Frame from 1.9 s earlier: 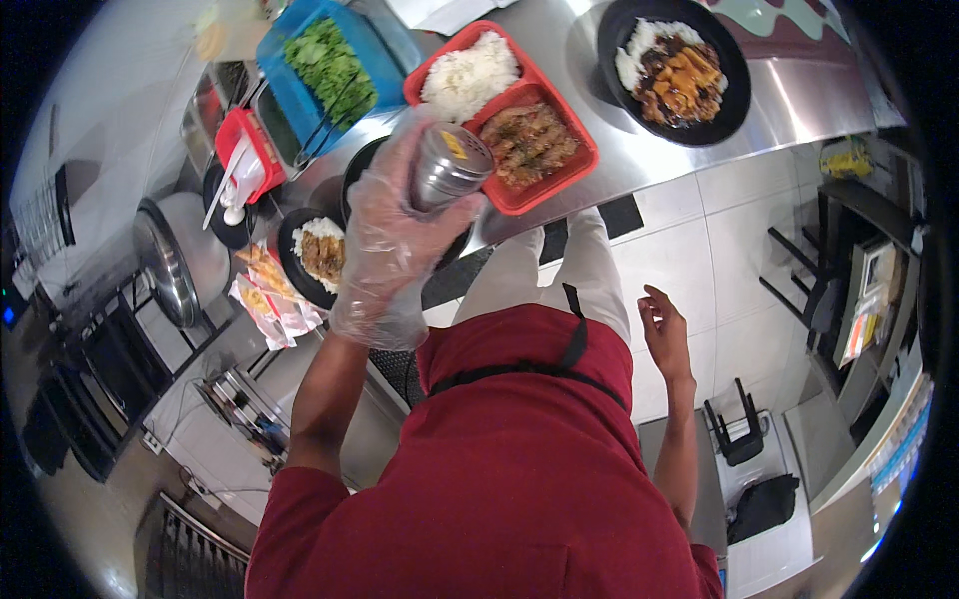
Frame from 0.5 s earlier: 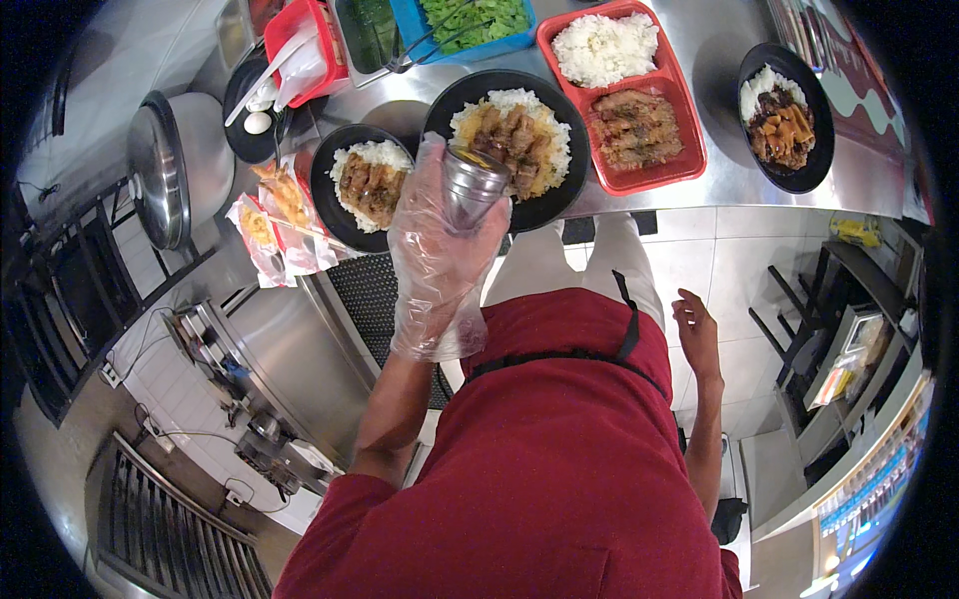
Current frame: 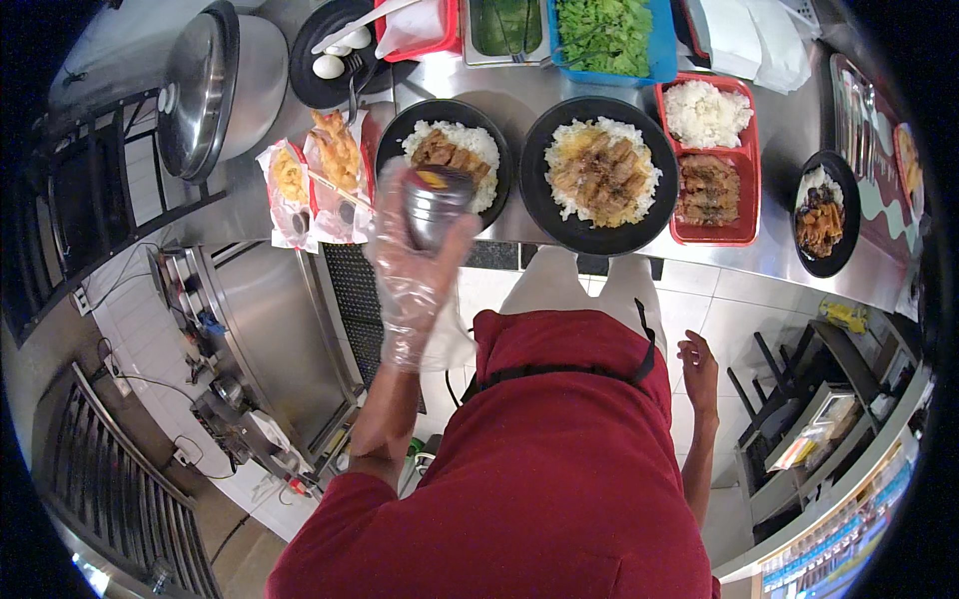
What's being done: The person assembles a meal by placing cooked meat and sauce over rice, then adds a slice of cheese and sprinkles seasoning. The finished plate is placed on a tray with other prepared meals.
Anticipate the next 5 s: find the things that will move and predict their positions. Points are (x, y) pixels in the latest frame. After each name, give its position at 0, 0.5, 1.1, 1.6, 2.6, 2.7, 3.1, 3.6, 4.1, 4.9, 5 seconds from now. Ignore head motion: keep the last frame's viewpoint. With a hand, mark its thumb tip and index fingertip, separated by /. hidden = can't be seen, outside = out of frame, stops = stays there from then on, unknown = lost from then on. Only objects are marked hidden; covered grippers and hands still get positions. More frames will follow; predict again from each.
metal seasoning shaker: (437, 207) (415, 201) (393, 204) outside outside stops
small metal tongs: hidden hidden hidden hidden hidden hidden outside outside outside (528, 155) (544, 203)
left hand: (475, 217)/(412, 167) (437, 226)/(397, 162) (421, 229)/(373, 167) outside outside outside outside outside outside (508, 191)/(490, 143) (528, 231)/(519, 192)
right hand: (684, 345)/(688, 332) (661, 350)/(665, 335) (651, 352)/(654, 335) (692, 341)/(690, 332) (707, 352)/(700, 344) (679, 370)/(679, 358) (656, 358)/(654, 351) (653, 348)/(648, 344) (637, 371)/(638, 365) (686, 360)/(679, 353) (686, 365)/(680, 359)

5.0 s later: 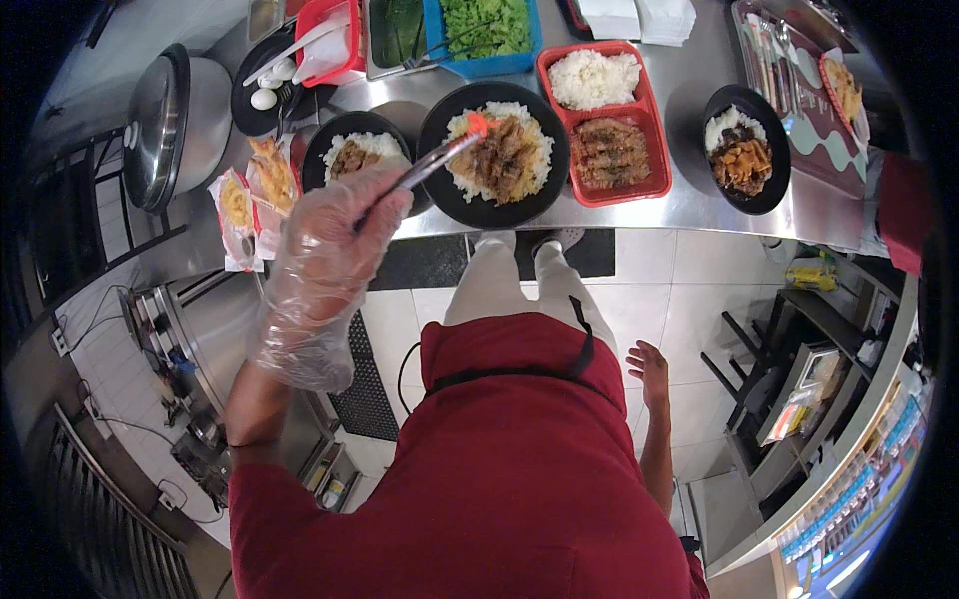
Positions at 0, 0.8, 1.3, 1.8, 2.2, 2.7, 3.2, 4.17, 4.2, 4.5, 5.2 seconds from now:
small metal tongs: (420, 171) (419, 156) (400, 166) outside outside outside (375, 167) (239, 48) (225, 26) outside outside
left hand: (405, 195)/(398, 166) (392, 183)/(415, 145) (366, 189)/(387, 158) (264, 13)/(266, 2) outside (275, 14)/(275, 10) (359, 187)/(353, 165) (241, 77)/(225, 65) (224, 51)/(208, 39) (288, 2)/(281, 6) (287, 6)/(289, 5)
right hand: (643, 346)/(638, 342) (643, 350)/(636, 346) (639, 340)/(630, 335) (618, 334)/(613, 331) (599, 347)/(592, 345) (628, 326)/(623, 322) (642, 328)/(635, 323) (647, 335)/(642, 329) (644, 335)/(638, 329) (597, 366)/(595, 357) (576, 349)/(579, 345)

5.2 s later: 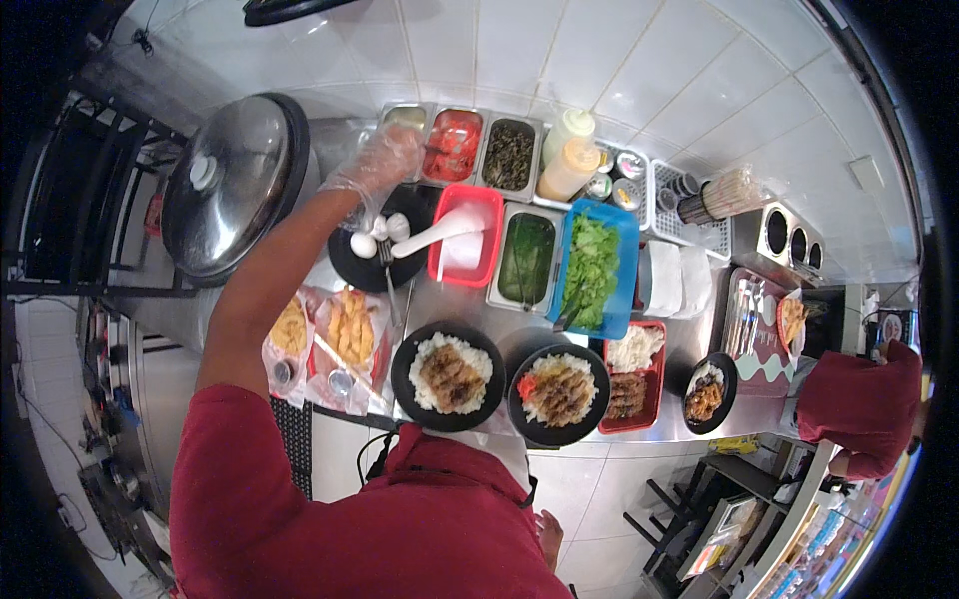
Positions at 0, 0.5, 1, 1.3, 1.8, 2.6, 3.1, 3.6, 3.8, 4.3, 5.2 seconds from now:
small metal tongs: (432, 148) (379, 259) (391, 382) (390, 377) (414, 200) (460, 142) (448, 135) (453, 150) (442, 128) (381, 324) (390, 383)
left hand: (419, 152)/(418, 149) (355, 283)/(357, 254) (381, 395)/(377, 386) (378, 400)/(378, 388) (390, 229)/(399, 212) (450, 142)/(444, 143) (441, 134)/(436, 134) (452, 137)/(444, 135) (436, 126)/(425, 130) (359, 344)/(357, 320) (372, 404)/(381, 383)
right hand: (546, 512)/(544, 508) (583, 498)/(577, 493) (586, 499)/(580, 495) (586, 501)/(581, 497) (585, 504)/(579, 499) (546, 521)/(542, 517) (549, 518)/(545, 514) (549, 521)/(546, 517) (547, 519)/(543, 516) (571, 495)/(565, 491) (579, 497)/(573, 492)

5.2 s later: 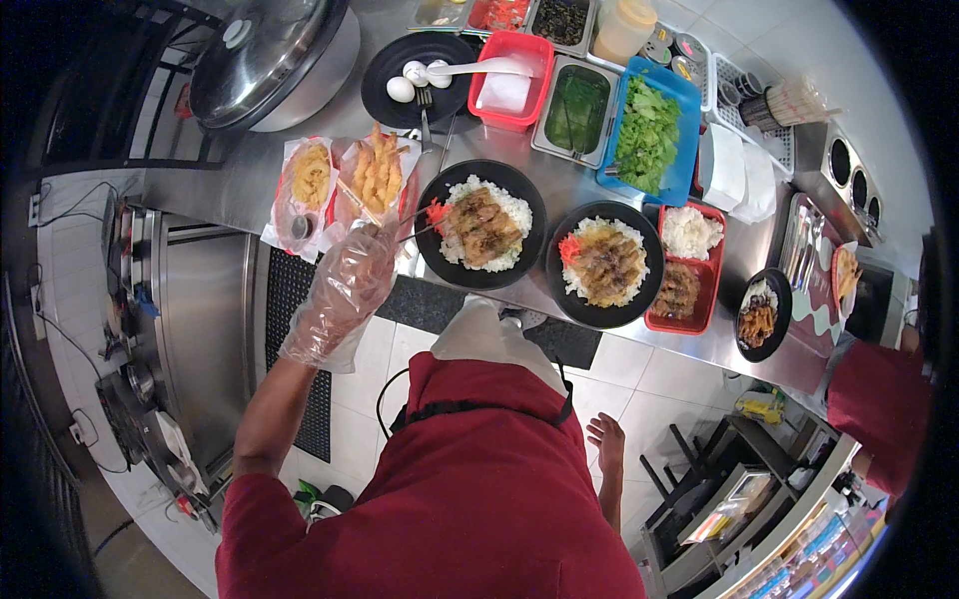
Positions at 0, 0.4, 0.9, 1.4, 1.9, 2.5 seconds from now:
small metal tongs: (411, 226) (417, 104) (498, 19) stops
left hand: (387, 253)/(399, 222) (378, 146)/(388, 107) (486, 12)/(482, 13) (494, 7)/(489, 7) (500, 10)/(494, 3) (491, 5)/(487, 5)
right hand: (605, 419)/(599, 413) (605, 411)/(599, 407) (568, 453)/(565, 447) (574, 432)/(571, 429) (573, 434)/(570, 432) (559, 436)/(555, 432)

